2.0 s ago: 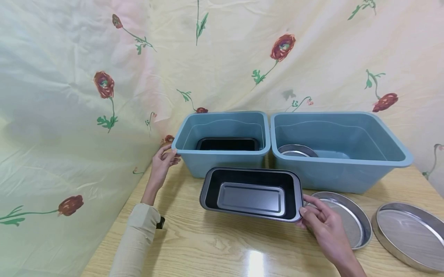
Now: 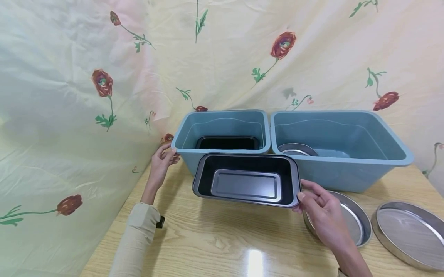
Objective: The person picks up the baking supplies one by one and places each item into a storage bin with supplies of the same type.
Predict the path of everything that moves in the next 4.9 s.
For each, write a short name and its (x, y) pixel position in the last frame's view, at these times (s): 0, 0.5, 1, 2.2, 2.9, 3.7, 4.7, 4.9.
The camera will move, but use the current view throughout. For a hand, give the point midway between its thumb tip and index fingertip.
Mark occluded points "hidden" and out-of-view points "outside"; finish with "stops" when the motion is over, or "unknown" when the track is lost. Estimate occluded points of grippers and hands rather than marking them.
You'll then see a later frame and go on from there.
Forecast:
black rectangular loaf pan: (246, 181) (245, 175) (243, 171) (236, 161) (233, 152) (232, 147) (231, 140) (231, 140)
right hand: (305, 187) (303, 181) (302, 177) (293, 164) (290, 157) (287, 151) (283, 143) (284, 142)

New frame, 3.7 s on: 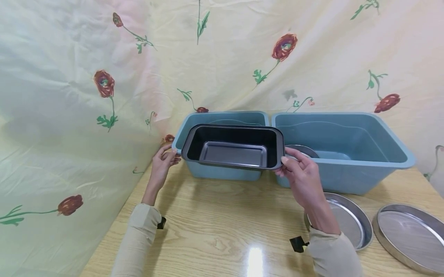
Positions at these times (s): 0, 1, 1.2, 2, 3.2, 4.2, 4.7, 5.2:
black rectangular loaf pan: (233, 148) (232, 141) (232, 141) (232, 137) (231, 130) (224, 135) (228, 145) (228, 145)
right hand: (288, 152) (284, 145) (285, 144) (283, 139) (278, 132) (267, 131) (267, 135) (273, 137)

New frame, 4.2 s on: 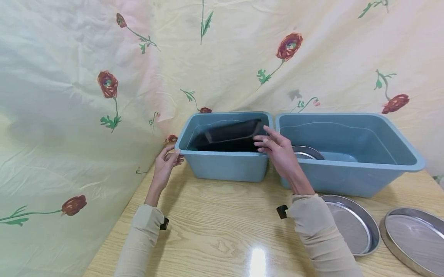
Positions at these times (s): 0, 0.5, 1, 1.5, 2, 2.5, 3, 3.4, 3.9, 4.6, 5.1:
black rectangular loaf pan: (228, 136) (231, 146) stops
left hand: (186, 148) (185, 148) (185, 148) (185, 149) (189, 162) (205, 171) (225, 177) (242, 184) (260, 191) (277, 195) (286, 198)
right hand: (271, 132) (272, 136) (277, 138) (281, 144) (290, 152) (302, 159) (316, 166) (328, 169) (345, 175) (370, 179) (387, 181)

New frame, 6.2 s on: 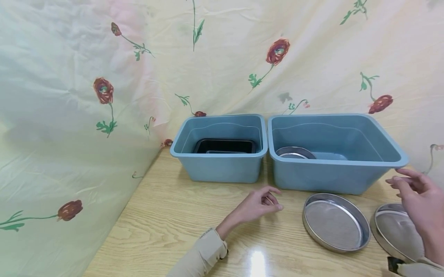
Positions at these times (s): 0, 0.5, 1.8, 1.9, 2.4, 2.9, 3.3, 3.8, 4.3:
left hand: (289, 201) (294, 203) (302, 206) (302, 206) (306, 206) (311, 208) (313, 210) stops
right hand: (405, 174) (413, 169) (410, 160) stops

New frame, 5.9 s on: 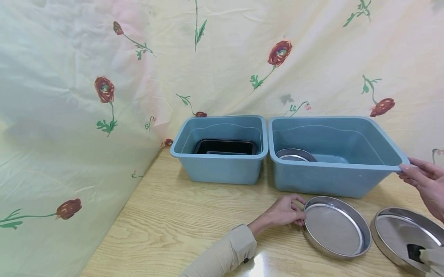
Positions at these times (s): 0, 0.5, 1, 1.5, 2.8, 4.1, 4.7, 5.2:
round steel sieve: (337, 227) (341, 226) (341, 223) (343, 224) (342, 216) (339, 201) (340, 194) (342, 193)
left hand: (314, 212) (316, 211) (315, 208) (316, 207) (314, 198) (310, 185) (310, 179) (310, 177)

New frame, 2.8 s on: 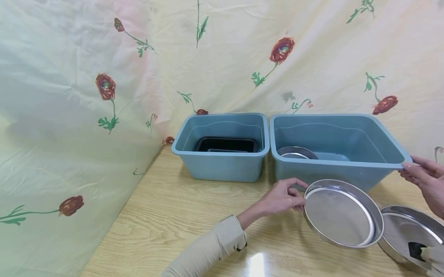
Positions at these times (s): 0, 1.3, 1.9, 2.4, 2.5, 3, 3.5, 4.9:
round steel sieve: (343, 214) (341, 200) (342, 193) (344, 191) (344, 190) (343, 184) (339, 175) (331, 160)
left hand: (315, 196) (311, 183) (311, 177) (312, 175) (312, 174) (311, 169) (309, 163) (305, 149)

